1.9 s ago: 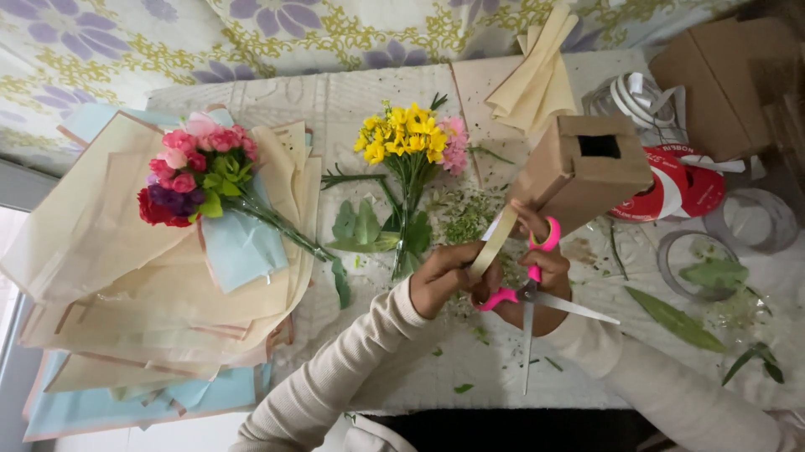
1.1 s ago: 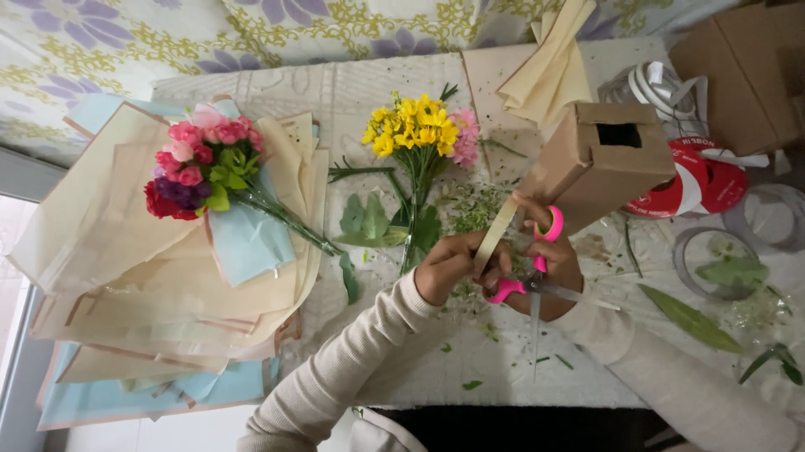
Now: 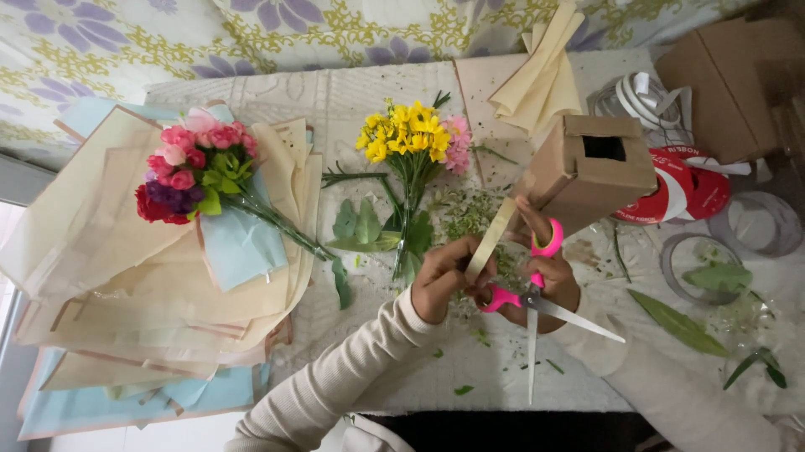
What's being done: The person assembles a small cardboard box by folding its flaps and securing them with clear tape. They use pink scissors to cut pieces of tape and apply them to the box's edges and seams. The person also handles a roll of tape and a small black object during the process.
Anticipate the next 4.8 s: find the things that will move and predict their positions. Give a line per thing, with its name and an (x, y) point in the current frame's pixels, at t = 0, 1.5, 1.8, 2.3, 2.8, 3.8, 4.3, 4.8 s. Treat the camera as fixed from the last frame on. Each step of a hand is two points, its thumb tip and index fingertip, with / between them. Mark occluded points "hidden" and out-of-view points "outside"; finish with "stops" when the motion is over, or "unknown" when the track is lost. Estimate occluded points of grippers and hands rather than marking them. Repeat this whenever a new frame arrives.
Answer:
roll of clear tape: (492, 239) (508, 242) (501, 254) (492, 259) (497, 265) (481, 255) (473, 257) (482, 264)
pink-handled scissors: (532, 299) (530, 304) (531, 306) (519, 306) (531, 315) (517, 285) (496, 279) (509, 284)
left hand: (473, 280)/(494, 267) (475, 244)/(479, 242) (465, 250)/(464, 259) (476, 247)/(484, 257) (497, 283)/(493, 280) (460, 258)/(466, 269) (459, 250)/(465, 272) (473, 261)/(484, 279)
right hand: (492, 302)/(520, 276) (488, 293)/(534, 287) (495, 288)/(540, 278) (483, 296)/(518, 298) (501, 298)/(527, 296) (483, 308)/(515, 264) (477, 313)/(487, 257) (482, 306)/(495, 273)

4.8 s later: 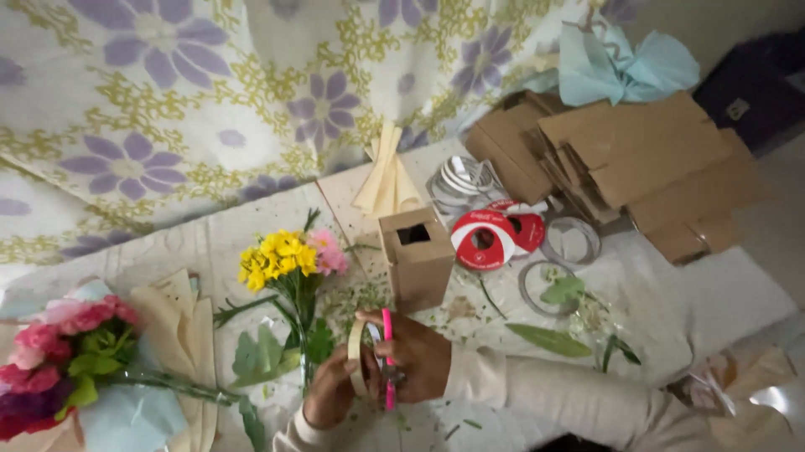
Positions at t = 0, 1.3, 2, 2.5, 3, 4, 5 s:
left hand: (355, 358)/(373, 370) (338, 367)/(348, 384) (352, 356)/(361, 391) (374, 379)/(389, 374) (365, 367)/(377, 375) (357, 372)/(375, 381) (367, 373)/(379, 385)
right hand: (372, 398)/(375, 362) (363, 398)/(376, 355) (368, 391)/(380, 346) (378, 331)/(359, 318) (384, 322)/(359, 317) (372, 355)/(359, 322) (377, 348)/(361, 316)

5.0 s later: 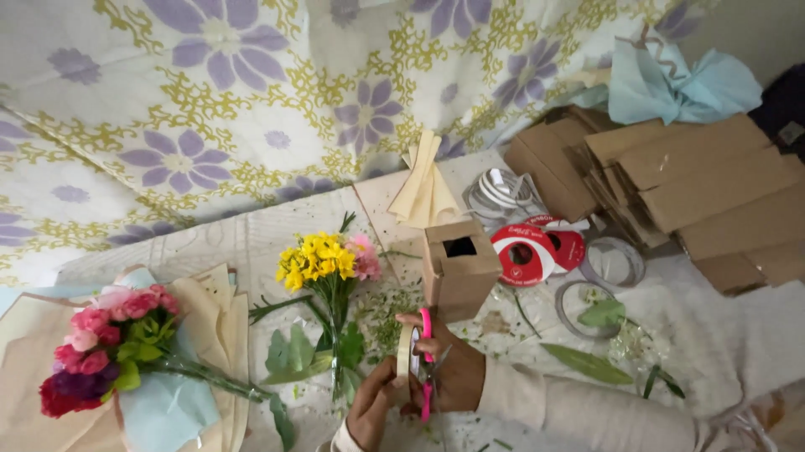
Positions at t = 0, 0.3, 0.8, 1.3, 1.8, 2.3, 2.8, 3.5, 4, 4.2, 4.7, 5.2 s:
pink-handled scissors: (429, 369) (433, 366) (440, 364) (445, 374) (443, 378) (436, 374) (440, 374) (432, 382) (428, 384) (428, 381) (433, 374) (437, 370)
left hand: (403, 376)/(413, 389) (406, 375)/(420, 379) (411, 381)/(430, 364) (377, 362)/(408, 356) (375, 354)/(388, 359) (398, 373)/(406, 353) (401, 393)/(408, 372) (397, 385)/(398, 392) (394, 390)/(397, 392) (396, 391)/(400, 388) (393, 370)/(406, 375) (390, 368)/(389, 363)
right hand: (411, 352)/(396, 318) (414, 341)/(400, 314) (415, 337)/(402, 310) (416, 406)/(411, 362) (414, 418)/(414, 362) (409, 411)/(415, 371) (411, 410)/(421, 368) (404, 413)/(424, 366) (403, 408)/(416, 365) (399, 407)/(411, 360) (397, 397)/(416, 357) (400, 397)/(421, 359)

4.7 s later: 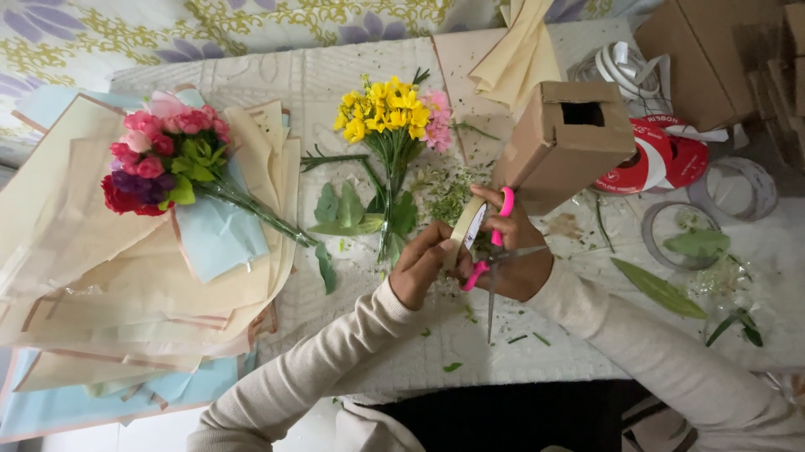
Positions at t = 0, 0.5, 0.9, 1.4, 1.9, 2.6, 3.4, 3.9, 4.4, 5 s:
roll of clear tape: (467, 230) (470, 231) (475, 232) (477, 233) (477, 230) (477, 231) (473, 235) (467, 245) (459, 248) (432, 221)
pink-handled scissors: (494, 256) (498, 254) (499, 251) (494, 250) (497, 248) (496, 247) (494, 248) (490, 262) (480, 242) (484, 227)
left hand: (451, 244)/(464, 252) (451, 239)/(453, 233) (458, 242)/(458, 235) (452, 241)/(458, 237) (449, 239)/(455, 237) (447, 243)/(456, 242) (440, 241)/(449, 243) (445, 249)/(453, 242) (459, 219)/(464, 219) (474, 174)/(470, 167)
right hand: (450, 270)/(478, 237) (452, 272)/(482, 241) (444, 276)/(477, 231) (451, 278)/(483, 222) (450, 276)/(488, 221) (452, 282)/(487, 219) (452, 288)/(480, 224) (461, 317)/(465, 201) (440, 281)/(460, 210) (448, 268)/(470, 193)

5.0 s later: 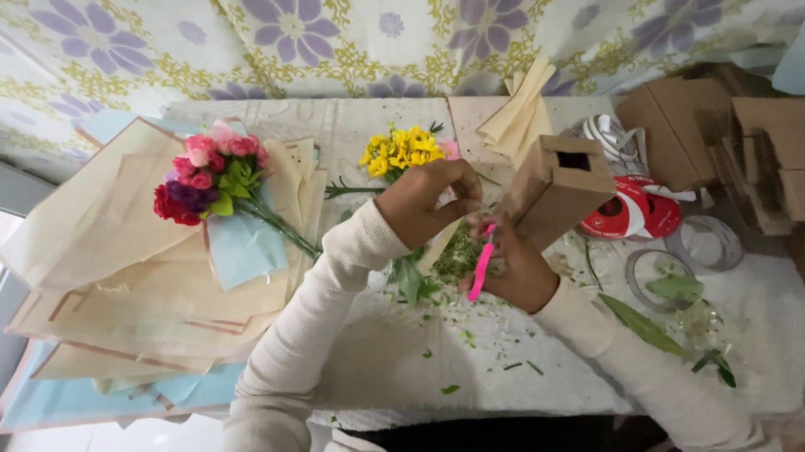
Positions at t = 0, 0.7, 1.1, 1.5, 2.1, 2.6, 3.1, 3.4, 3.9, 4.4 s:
roll of clear tape: (440, 245) (453, 261) (453, 253) (452, 275) (457, 262) (448, 260) (443, 268) stops
pink-handled scissors: (484, 256) (517, 248) (529, 254) (511, 266) (503, 234) (485, 256) (507, 270) (508, 265) (512, 263) (515, 261)
left hand: (480, 204)/(477, 198) (480, 210)/(479, 205) (470, 214)/(468, 211) (477, 232)/(479, 230) (473, 190)/(477, 186) (480, 206)/(479, 202) (485, 216)/(482, 215) (482, 215)/(477, 216) (483, 213)/(477, 212) (463, 231)/(475, 175)
right hand: (451, 290)/(473, 226) (479, 303)/(475, 266) (480, 284)/(493, 239) (471, 301)/(489, 248) (458, 268)/(483, 222) (453, 300)/(471, 241) (514, 321)/(526, 271) (517, 317)/(544, 273) (543, 283)/(541, 268) (546, 272)/(540, 268)

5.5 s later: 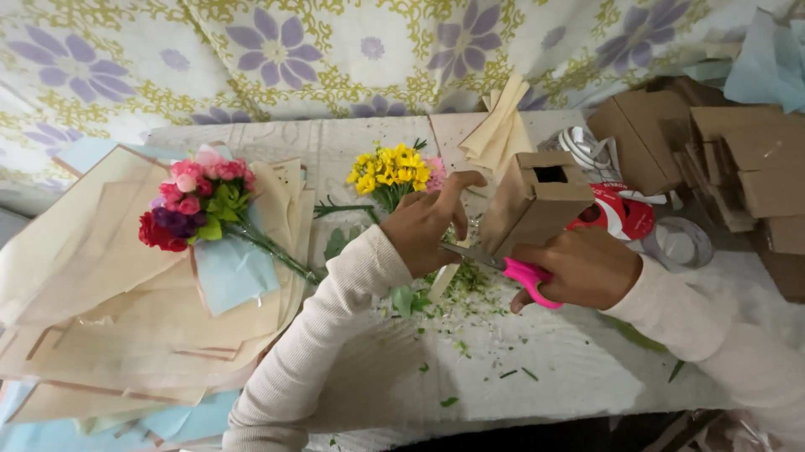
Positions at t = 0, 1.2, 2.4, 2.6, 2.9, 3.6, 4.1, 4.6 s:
roll of clear tape: (444, 279) (448, 272) (433, 283) (429, 288) (440, 294) (432, 290) (404, 304) (404, 304)
pink-handled scissors: (503, 266) (504, 299) (467, 275) (470, 289) (482, 289) (479, 287) (413, 293) (413, 293)
left hand: (457, 255)/(486, 189) (456, 244)/(481, 181) (436, 236)/(459, 186) (436, 239)/(461, 188) (443, 249)/(465, 193) (446, 227)/(440, 184) (437, 221)/(446, 160) (527, 184)/(535, 118)
right hand: (539, 283)/(520, 267) (455, 327)/(475, 276) (438, 322)/(461, 253) (454, 345)/(480, 282) (479, 346)/(492, 278) (489, 286)/(486, 277) (463, 285)/(441, 284) (527, 204)/(532, 188)

